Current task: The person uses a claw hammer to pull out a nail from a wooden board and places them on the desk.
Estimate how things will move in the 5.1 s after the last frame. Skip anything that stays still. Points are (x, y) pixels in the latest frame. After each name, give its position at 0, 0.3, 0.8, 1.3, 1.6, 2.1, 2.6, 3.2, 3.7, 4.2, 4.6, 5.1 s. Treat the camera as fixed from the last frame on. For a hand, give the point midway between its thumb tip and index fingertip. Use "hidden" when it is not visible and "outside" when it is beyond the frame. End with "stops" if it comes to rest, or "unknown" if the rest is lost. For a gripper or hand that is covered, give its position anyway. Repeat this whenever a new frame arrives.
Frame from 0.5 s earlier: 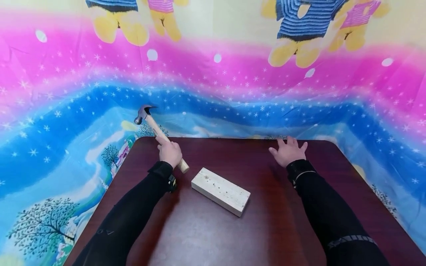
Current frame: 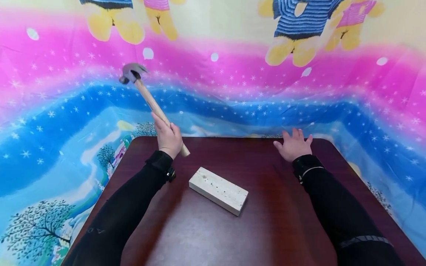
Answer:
claw hammer with wooden handle: (153, 106) (161, 84) (196, 86) (216, 128) (221, 133) (227, 136) (234, 140) (241, 146) (252, 136) (246, 139) (230, 149) (217, 159)
pale wooden board: (218, 191) (218, 191) (218, 191) (218, 191) (218, 191) (218, 191) (218, 191) (218, 191) (218, 191) (219, 190) (225, 191) (230, 191)
left hand: (162, 117) (168, 107) (187, 107) (205, 132) (207, 138) (214, 139) (222, 142) (229, 146) (197, 147) (201, 177) (208, 178) (214, 177)
right hand: (280, 136) (286, 116) unknown

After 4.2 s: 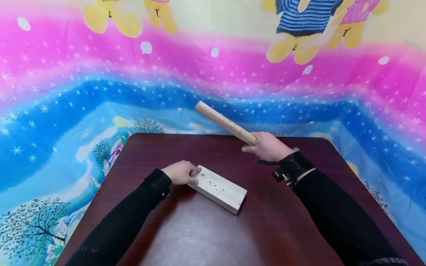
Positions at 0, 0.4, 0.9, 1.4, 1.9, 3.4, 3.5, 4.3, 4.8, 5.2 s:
claw hammer with wooden handle: (246, 137) (229, 147) (216, 157) (209, 155) (215, 152) (221, 152) (221, 152) (225, 152) (249, 155) (267, 162)
pale wooden board: (218, 189) (223, 190) (229, 190) (227, 191) (227, 191) (231, 192) stops
small metal nail: (210, 182) (210, 182) hidden hidden hidden hidden hidden hidden (231, 177) (238, 180)
left hand: (199, 176) (206, 177) (213, 176) (209, 182) (210, 182) (213, 179) stops
right hand: (244, 148) (230, 161) (216, 171) (209, 168) (212, 166) (195, 114) (195, 113) (206, 120) (253, 115) (287, 134)

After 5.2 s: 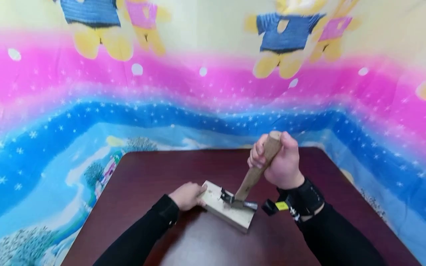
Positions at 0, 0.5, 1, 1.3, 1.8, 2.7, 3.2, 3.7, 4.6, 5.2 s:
claw hammer with wooden handle: (254, 176) (265, 174) (262, 166) (262, 163) (264, 165) (267, 168) (266, 168) (268, 169) (265, 171) (257, 171)
small metal nail: (220, 197) (223, 198) (222, 189) (221, 189) (221, 190) (188, 187) (141, 227) (127, 265) (127, 265) hidden
left hand: (208, 195) (207, 197) (216, 178) (223, 186) (225, 193) (190, 188) (143, 230) (131, 257) (151, 221) (223, 160)
right hand: (271, 146) (291, 142) (292, 131) (289, 130) (290, 130) (288, 130) (283, 130) (283, 132) (280, 133) (271, 132)

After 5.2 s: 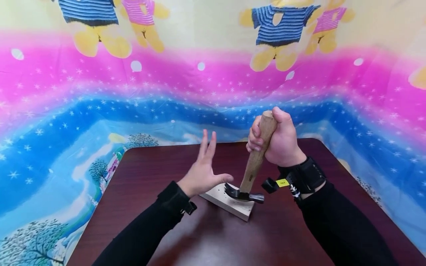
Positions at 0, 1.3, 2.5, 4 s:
claw hammer with wooden handle: (255, 160) (240, 166) (184, 205) hidden
left hand: (223, 152) (238, 168) (183, 193) unknown
right hand: (267, 123) (246, 108) (277, 112) unknown

